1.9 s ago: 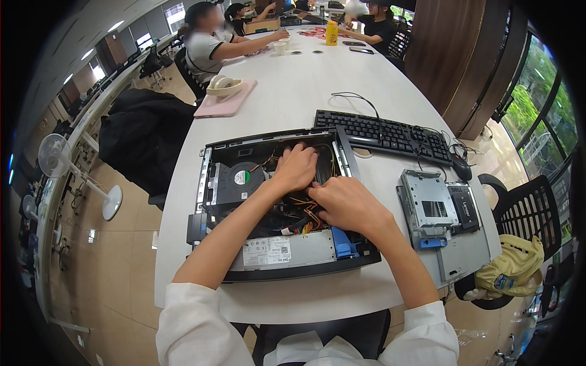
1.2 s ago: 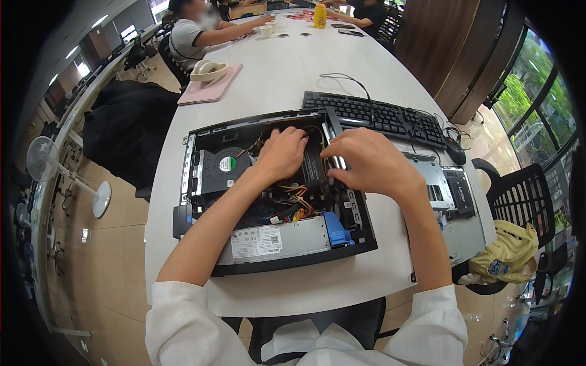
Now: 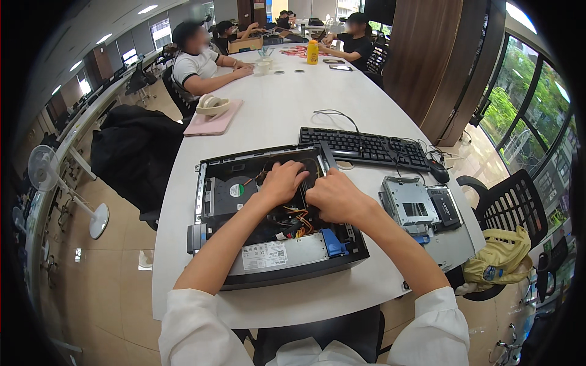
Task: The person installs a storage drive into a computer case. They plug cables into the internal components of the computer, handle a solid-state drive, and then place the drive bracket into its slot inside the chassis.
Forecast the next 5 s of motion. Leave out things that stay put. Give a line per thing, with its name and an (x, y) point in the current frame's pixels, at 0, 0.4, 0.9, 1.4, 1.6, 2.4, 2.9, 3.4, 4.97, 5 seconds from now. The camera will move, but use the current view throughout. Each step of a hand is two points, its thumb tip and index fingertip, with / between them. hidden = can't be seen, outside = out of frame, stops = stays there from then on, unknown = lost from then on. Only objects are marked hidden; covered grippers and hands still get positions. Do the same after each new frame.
left hand: (306, 175)/(302, 169) (305, 174)/(301, 169) (308, 176)/(305, 172) (304, 173)/(303, 168) (302, 173)/(303, 168) (301, 166)/(297, 166) (299, 169)/(302, 166) (299, 171)/(296, 164) stops
right hand: (327, 208)/(323, 207) (324, 207)/(319, 206) (328, 212)/(317, 212) (329, 214)/(320, 211) (329, 213)/(320, 212) (317, 219)/(317, 203) (318, 211)/(317, 203) (318, 214)/(312, 204) (308, 208)/(305, 205) (309, 209)/(306, 205)

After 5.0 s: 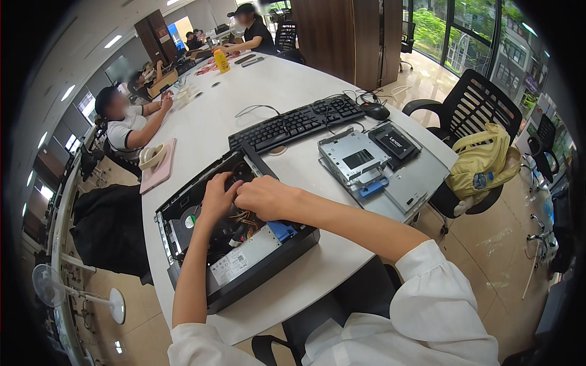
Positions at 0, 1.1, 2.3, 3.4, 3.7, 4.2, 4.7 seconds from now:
black Lexar SSD: (395, 144) (392, 142) (371, 95) (282, 70) (252, 92) (251, 94) (244, 102)
black SATA data cable: hidden hidden (217, 202) (188, 253) (203, 252) (202, 246) (229, 229)
left hand: (239, 183)/(230, 174) (238, 205)/(230, 214) (236, 199)/(244, 193) (187, 255)/(189, 245) (203, 254)/(201, 248) (208, 248)/(203, 240) (243, 230)/(239, 229)
right hand: (257, 208)/(252, 206) (400, 143)/(395, 138) (373, 101)/(353, 85) (265, 74)/(270, 43) (241, 96)/(235, 64) (237, 99)/(229, 64) (233, 108)/(220, 72)

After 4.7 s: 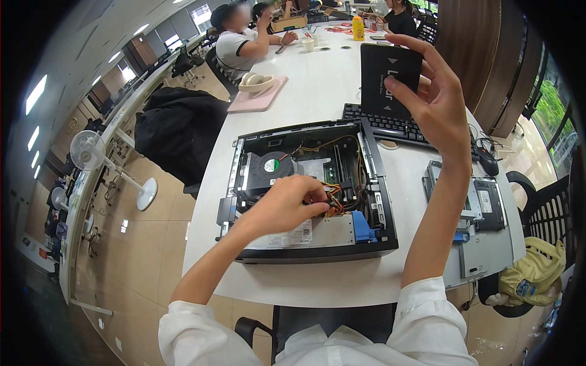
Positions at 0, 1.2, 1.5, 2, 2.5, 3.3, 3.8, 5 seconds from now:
black Lexar SSD: (390, 81) (355, 93) (352, 85) (327, 97) (304, 113) (312, 103) (310, 103) (304, 102)
black SATA data cable: (309, 197) (283, 181) (281, 131) (295, 146) (299, 163) (303, 156) stops
left hand: (324, 205)/(318, 201) (306, 159)/(316, 155) (282, 133)/(299, 135) (291, 150)/(307, 157) (301, 167)/(306, 162) (297, 166)/(298, 165) stops
right hand: (390, 83)/(391, 38) (359, 109)/(360, 89) (358, 74)/(357, 57) (332, 83)/(319, 79) (313, 89)/(307, 79) (326, 79)/(328, 64) (324, 79)/(325, 58) (315, 88)/(316, 56)

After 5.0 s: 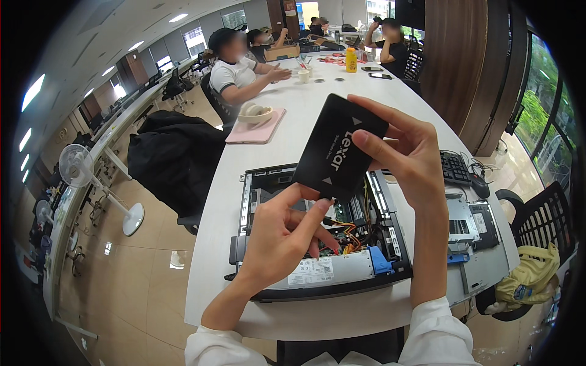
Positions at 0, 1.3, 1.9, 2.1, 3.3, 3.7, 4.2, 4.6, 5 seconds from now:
black Lexar SSD: (341, 147) (269, 147) (268, 149) (273, 150) (299, 159) (321, 175) (317, 182) stops
black SATA data cable: (325, 199) (300, 206) (300, 206) (300, 206) hidden hidden hidden hidden hidden
multicolored SATA power cable: (345, 227) (345, 227) (336, 229) (344, 229) (334, 213) (338, 228) (346, 228) (350, 222) (355, 220)
left hand: (328, 209)/(325, 207) (279, 167)/(279, 156) (269, 159)/(277, 153) (271, 161)/(281, 154) (301, 184)/(291, 152) (317, 198)/(312, 178) (320, 207)/(312, 182) (318, 202)/(309, 184) (318, 202)/(310, 187)
right hand: (356, 136)/(352, 101) (359, 230)/(356, 214) (339, 228)/(333, 226) (344, 227)/(340, 223) (344, 222)/(343, 210) (336, 230)/(331, 218) (350, 231)/(345, 215) (336, 234)/(345, 209) (331, 230)/(338, 217)

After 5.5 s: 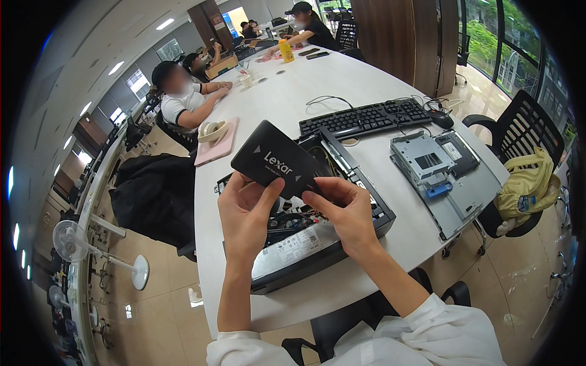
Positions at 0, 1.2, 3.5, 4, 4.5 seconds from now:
multicolored SATA power cable: (318, 183) (315, 191) stops
left hand: (282, 180)/(271, 169) (280, 194)/(266, 169) (277, 182)/(268, 162) stops

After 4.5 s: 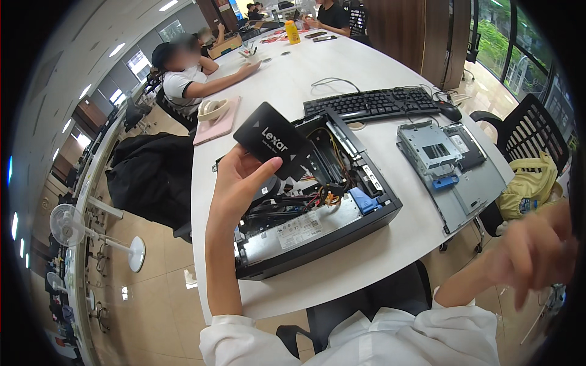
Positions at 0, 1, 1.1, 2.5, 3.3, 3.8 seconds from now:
black Lexar SSD: (273, 140) (270, 139) (270, 140) (287, 134) (324, 144) (318, 146)
metal drive bracket with blue latch: (430, 152) (430, 152) (430, 152) (442, 130) (349, 37) (324, 51)
left hand: (279, 161)/(271, 141) (275, 160)/(267, 141) (276, 160)/(268, 141) (295, 169)/(280, 130) (310, 169)/(320, 159) (307, 163)/(309, 179)

